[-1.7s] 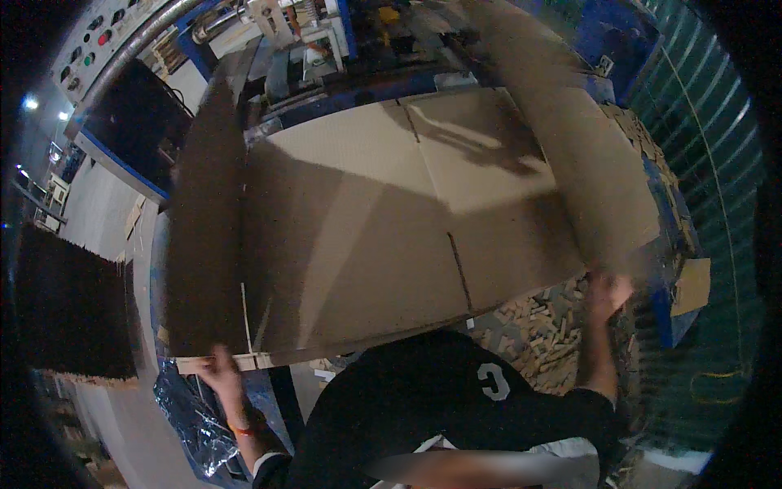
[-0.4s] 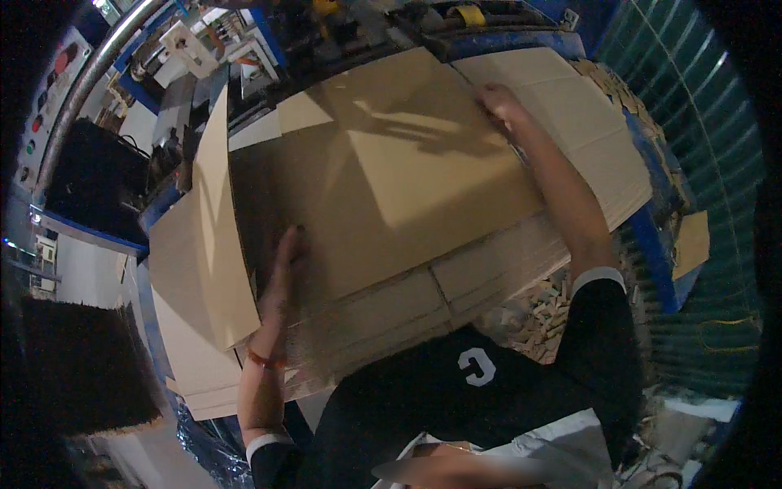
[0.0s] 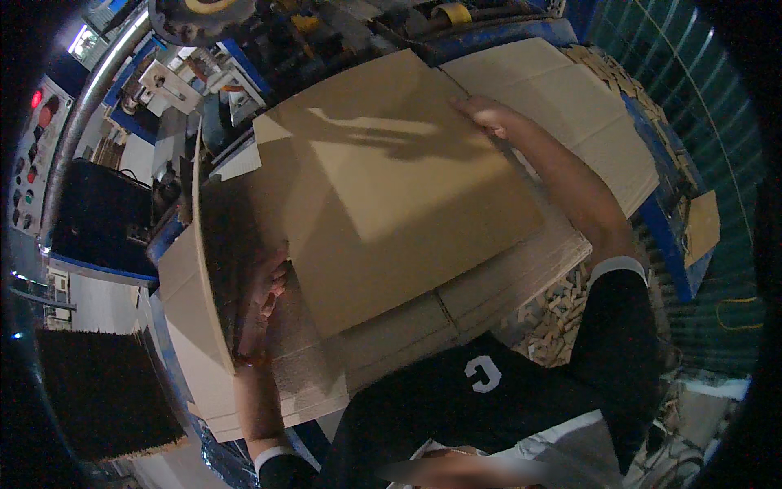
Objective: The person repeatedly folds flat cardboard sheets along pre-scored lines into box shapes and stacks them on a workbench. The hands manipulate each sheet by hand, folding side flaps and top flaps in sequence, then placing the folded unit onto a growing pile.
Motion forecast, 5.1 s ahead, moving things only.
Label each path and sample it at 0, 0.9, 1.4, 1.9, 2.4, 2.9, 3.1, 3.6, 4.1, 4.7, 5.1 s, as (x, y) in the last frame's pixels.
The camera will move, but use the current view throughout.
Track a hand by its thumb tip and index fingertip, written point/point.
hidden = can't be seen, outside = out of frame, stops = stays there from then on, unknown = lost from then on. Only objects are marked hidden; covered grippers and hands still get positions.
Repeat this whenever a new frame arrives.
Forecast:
brown slotted cardboard sheet: (364, 208) (309, 235) (291, 171) (254, 108) hidden hidden hidden hidden hidden hidden hidden
brown slotted cardboard sheet: (397, 320) (397, 320) (397, 320) (397, 320) (324, 258) (333, 265) (335, 271) (349, 265) (309, 198) (291, 83) hidden
brown slotted cardboard sheet: hidden hidden hidden hidden hidden (388, 409) (388, 409) (388, 409) (388, 409) (388, 409) (421, 255)
left hand: (279, 257)/(287, 260) (280, 338)/(277, 305) (258, 278)/(254, 245) (207, 348)/(176, 361) (222, 392)/(205, 401) (187, 395)/(182, 396) (187, 382)/(188, 374) (303, 375)/(297, 350) (253, 307)/(236, 279) (209, 391)/(198, 402) (201, 394)/(191, 400)
right hand: (449, 102)/(449, 121) (512, 262)/(493, 198) (477, 178)/(456, 138) (558, 167)/(566, 138) (609, 163)/(613, 154) (627, 113)/(629, 93) (601, 184)/(607, 158) (535, 272)/(510, 261) (461, 220)/(437, 195) (583, 178)/(605, 157) (613, 173)/(623, 163)

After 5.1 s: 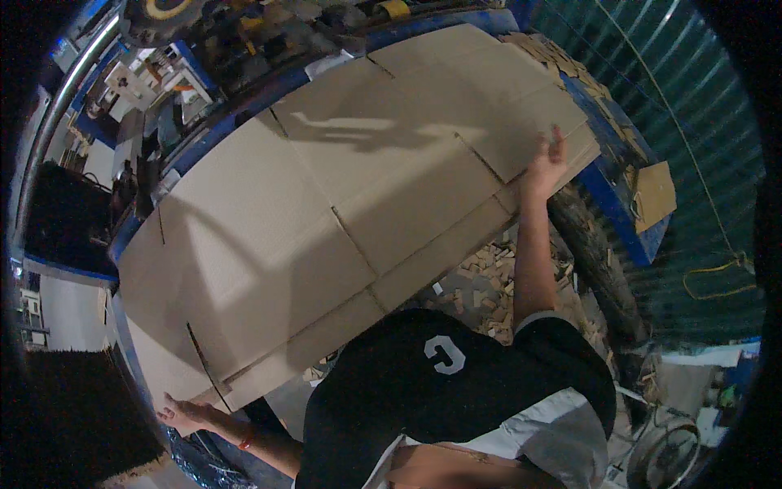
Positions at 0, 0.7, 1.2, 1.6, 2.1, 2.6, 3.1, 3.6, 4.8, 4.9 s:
brown slotted cardboard sheet: (324, 205) (244, 257) (220, 221) (214, 192) (222, 170) (170, 144) hidden hidden hidden hidden
brown slotted cardboard sheet: hidden (298, 271) (298, 271) (298, 271) (298, 271) (298, 271) (254, 275) (252, 243) (265, 223) (254, 208)
left hand: (163, 392)/(156, 400) (235, 376)/(216, 359) (239, 326)/(232, 294) (221, 282)/(207, 252) (194, 225)/(183, 202) (155, 310)/(140, 348) (172, 371)/(164, 394) (151, 378)/(141, 375) (258, 338)/(251, 305) (246, 323)/(234, 288)
right hand: (544, 140)/(556, 131) (456, 241)/(442, 231) (403, 221)/(382, 203) (368, 184)/(348, 159) (344, 133)/(329, 113) (379, 117)/(364, 102) (463, 132)/(457, 111) (559, 109)/(561, 105) (422, 236)/(404, 232) (403, 218)/(385, 209)

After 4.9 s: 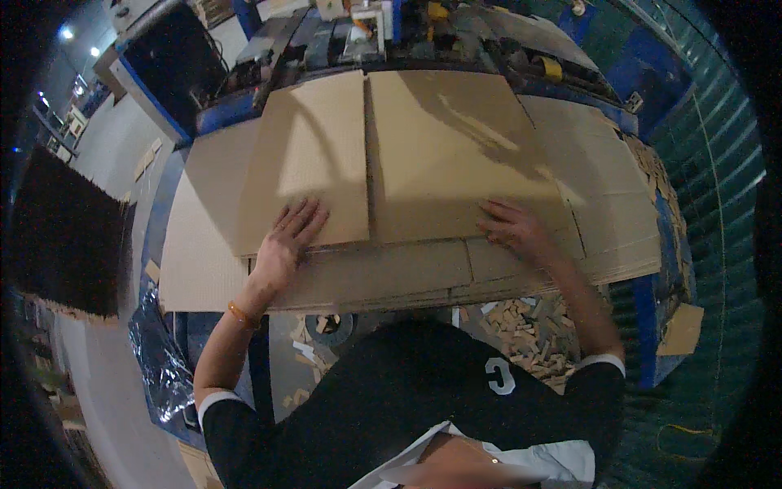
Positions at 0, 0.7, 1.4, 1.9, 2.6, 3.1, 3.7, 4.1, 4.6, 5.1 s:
brown slotted cardboard sheet: (397, 153) (416, 54) hidden hidden hidden hidden hidden hidden hidden hidden
brown slotted cardboard sheet: (409, 262) (409, 262) (462, 171) (414, 198) (393, 130) (394, 71) hidden hidden hidden hidden
brown slotted cardboard sheet: hidden hidden (408, 266) (408, 266) (408, 266) (408, 266) (402, 179) (397, 169) (393, 189) (405, 190)
left hand: (312, 245)/(326, 208) (269, 170)/(252, 138) (188, 239)/(176, 229) (252, 278)/(246, 256) (292, 204)/(301, 168) (250, 219)/(230, 196) (166, 266)/(161, 267) (156, 253)/(153, 242) (176, 249)/(173, 232) (314, 287)/(330, 257)
right hand: (494, 237)/(484, 221) (505, 155)/(513, 134) (639, 215)/(636, 214) (525, 281)/(518, 273) (479, 205)/(476, 167) (536, 196)/(540, 171) (622, 232)/(630, 224) (646, 207)/(650, 202) (651, 230)/(659, 220) (488, 287)/(471, 276)

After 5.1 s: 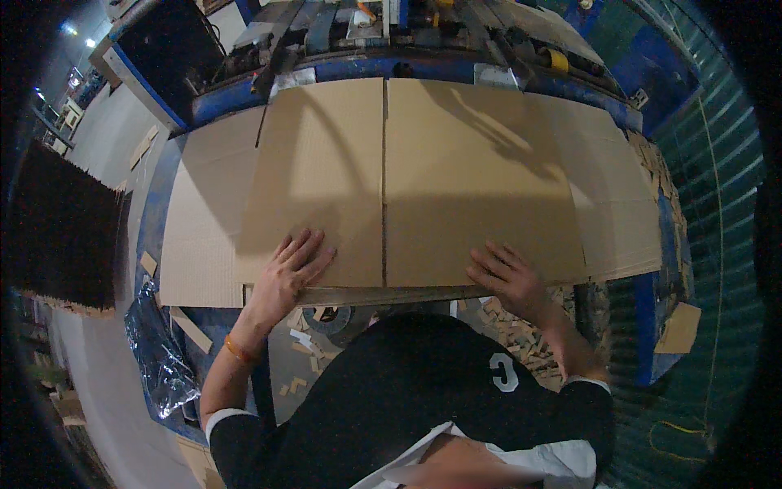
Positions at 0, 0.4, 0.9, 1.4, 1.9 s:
brown slotted cardboard sheet: (409, 181) (402, 139) (383, 53) (322, 8) hidden
brown slotted cardboard sheet: (409, 295) (409, 295) (409, 295) (372, 192) (349, 180)
left hand: (315, 280)/(332, 249) (300, 229)/(318, 196) (309, 127)/(293, 87) (205, 258)/(172, 263) (173, 245)/(171, 235)
right hand: (492, 282)/(475, 270) (468, 234)/(459, 201) (469, 137)/(468, 114) (609, 242)/(622, 240) (656, 220)/(660, 211)

